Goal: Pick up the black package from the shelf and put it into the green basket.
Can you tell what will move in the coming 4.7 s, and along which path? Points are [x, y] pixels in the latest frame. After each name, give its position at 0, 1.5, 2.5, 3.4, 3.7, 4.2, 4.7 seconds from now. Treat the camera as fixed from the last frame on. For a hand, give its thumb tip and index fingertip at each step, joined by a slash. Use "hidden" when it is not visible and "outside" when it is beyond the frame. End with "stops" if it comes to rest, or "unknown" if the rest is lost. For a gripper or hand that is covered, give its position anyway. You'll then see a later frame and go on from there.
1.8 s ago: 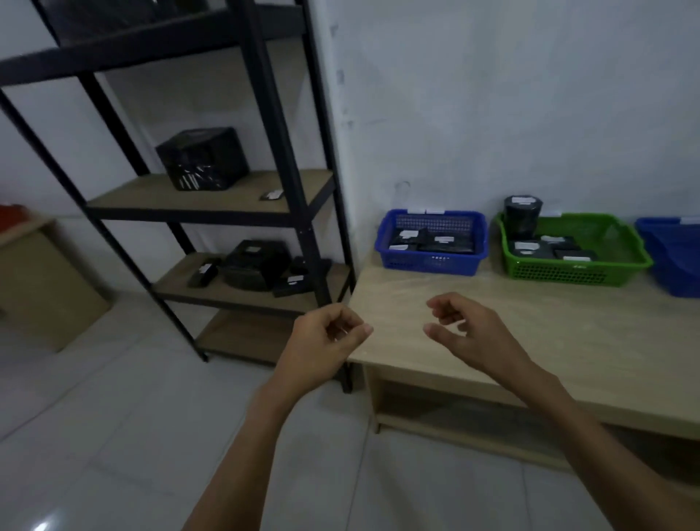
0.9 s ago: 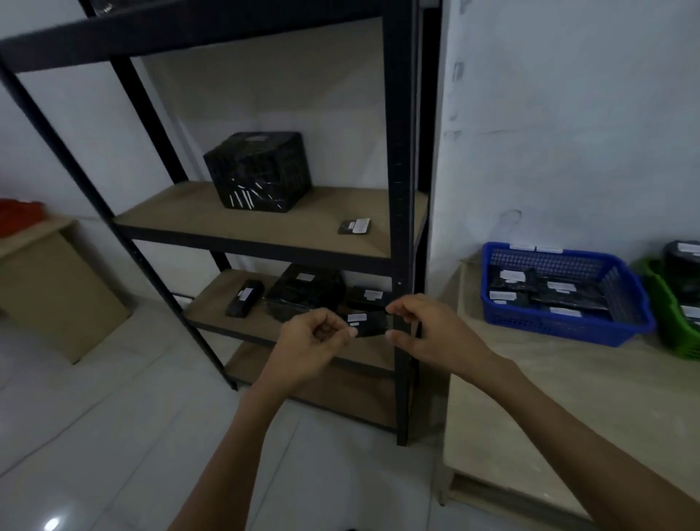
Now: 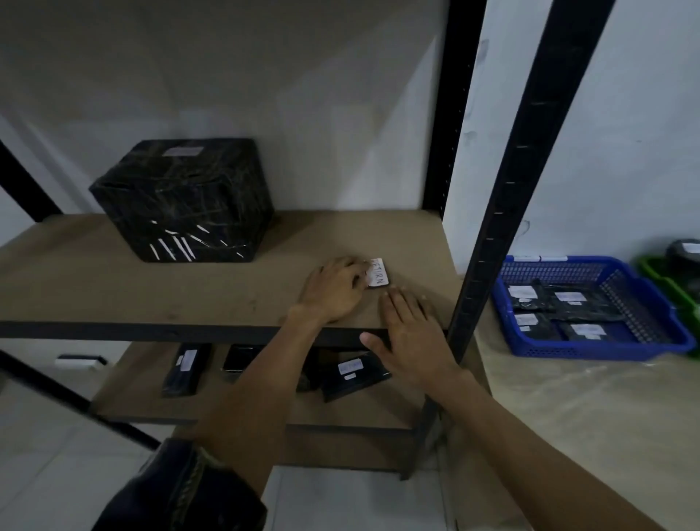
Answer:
small flat black package with RETURN label: [373, 273] [331, 272] [545, 528] outside outside outside outside
left hand: [367, 275]/[368, 262] [319, 280]/[318, 265] [502, 521]/[498, 494] outside outside outside outside
right hand: [361, 324]/[387, 309] [374, 355]/[386, 298] outside outside outside outside outside

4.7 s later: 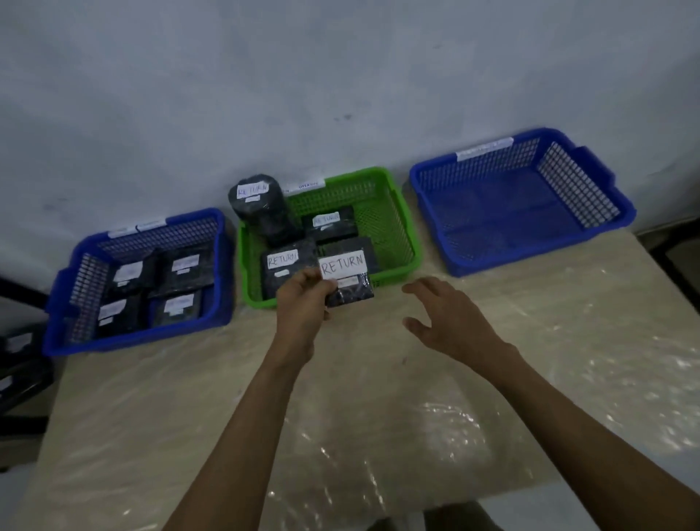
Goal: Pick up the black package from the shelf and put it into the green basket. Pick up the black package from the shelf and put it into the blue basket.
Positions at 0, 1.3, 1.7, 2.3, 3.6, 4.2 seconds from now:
small flat black package with RETURN label: [346, 277] [372, 216] [373, 217] [372, 215] [367, 247] [367, 247]
left hand: [331, 283]/[331, 276] [368, 213]/[359, 215] [371, 217]/[360, 216] [376, 216]/[363, 214] outside unknown
right hand: [406, 322]/[406, 288] [398, 252]/[402, 231] [400, 253]/[404, 229] [400, 255]/[404, 230] outside/[315, 468] outside

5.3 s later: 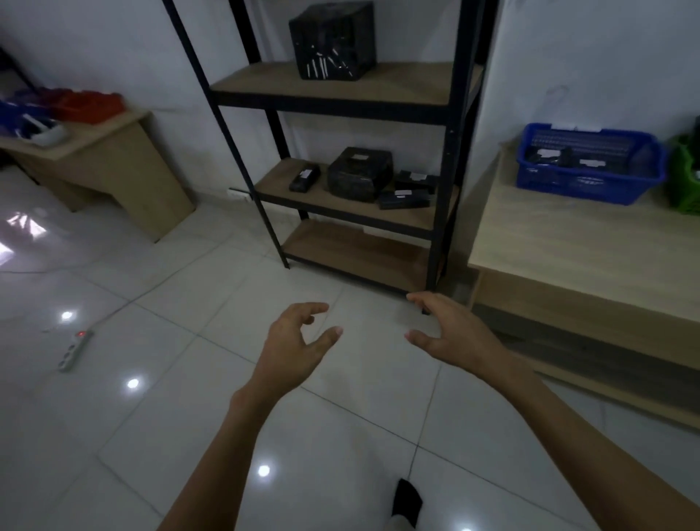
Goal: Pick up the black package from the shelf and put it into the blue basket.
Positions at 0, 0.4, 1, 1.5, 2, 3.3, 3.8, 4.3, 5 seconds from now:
thick long black package with RETURN label: [305, 177] [305, 177] [305, 177] [305, 177] [304, 178] [298, 177] [302, 174] [293, 182] [278, 216]
left hand: [339, 326]/[328, 302] [298, 236]/[292, 227] [265, 184]/[265, 183] [272, 187]/[274, 183] [286, 188]/[287, 183] [284, 189]/[279, 191] [284, 189]/[279, 191] [273, 201]/[275, 195] [233, 191]/[237, 190]
right hand: [403, 328]/[406, 289] [337, 240]/[342, 219] [286, 191]/[295, 181] [283, 189]/[293, 184] [289, 179]/[312, 185] [300, 182]/[304, 169] [303, 177]/[310, 164] [293, 181]/[307, 175] [279, 215]/[304, 216]

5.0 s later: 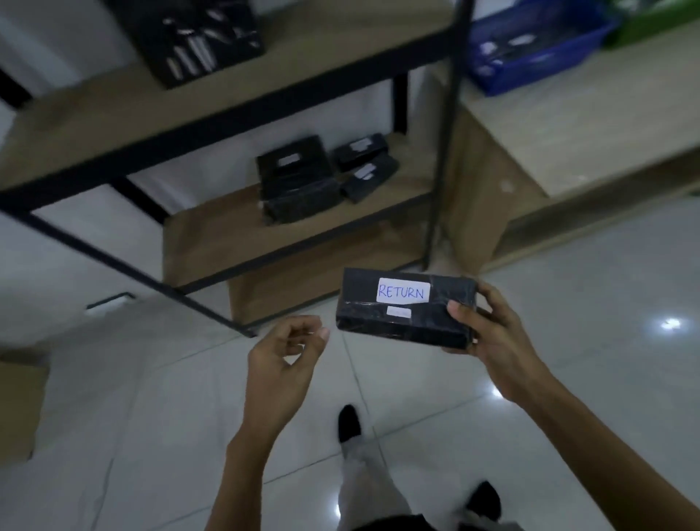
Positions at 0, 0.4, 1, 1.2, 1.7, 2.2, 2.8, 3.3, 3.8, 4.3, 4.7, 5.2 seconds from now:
thick long black package with RETURN label: [406, 308] [680, 278] outside outside outside outside outside outside outside outside outside outside
left hand: [325, 331]/[324, 324] [581, 289]/[586, 285] outside outside outside outside outside outside outside outside outside outside
right hand: [448, 309]/[453, 281] outside outside outside outside outside outside outside outside outside outside outside

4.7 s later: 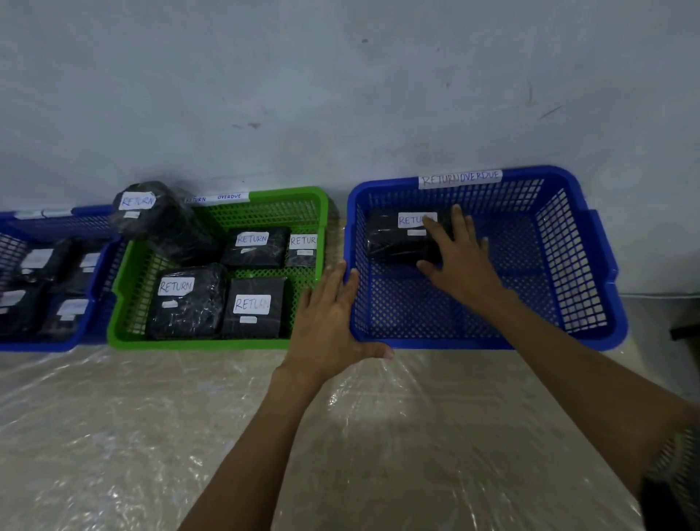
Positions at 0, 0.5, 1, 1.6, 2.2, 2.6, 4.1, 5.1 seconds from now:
left hand: [397, 352]/[353, 262] [365, 369]/[344, 321] outside outside outside outside outside outside
right hand: [420, 260]/[430, 213] [389, 326]/[394, 278] outside outside outside outside outside outside

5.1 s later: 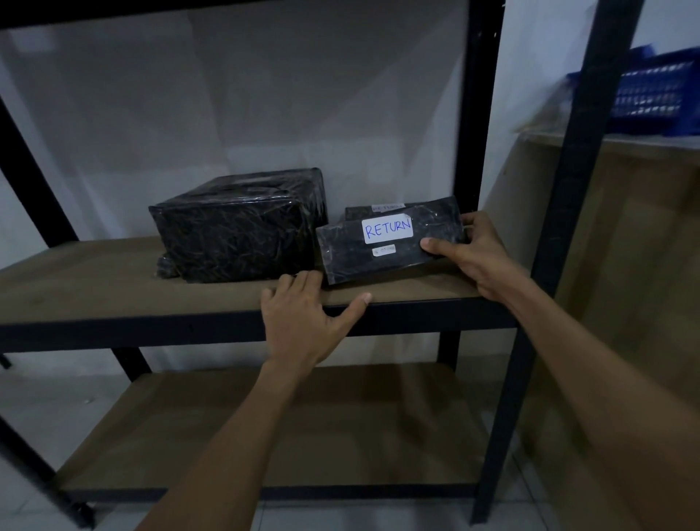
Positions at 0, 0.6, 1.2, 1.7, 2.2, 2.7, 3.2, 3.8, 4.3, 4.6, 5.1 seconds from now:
flat long black package with RETURN label: [390, 240] [391, 240] [389, 239] [388, 242] [425, 178] hidden hidden hidden hidden outside outside
left hand: [364, 290]/[322, 292] [364, 290]/[321, 294] [363, 289]/[320, 296] [363, 292]/[318, 295] [289, 258]/[267, 246] unknown
right hand: [421, 241]/[451, 218] [421, 240]/[451, 216] [422, 240]/[453, 213] [419, 241]/[450, 222] [495, 151]/[527, 175] unknown

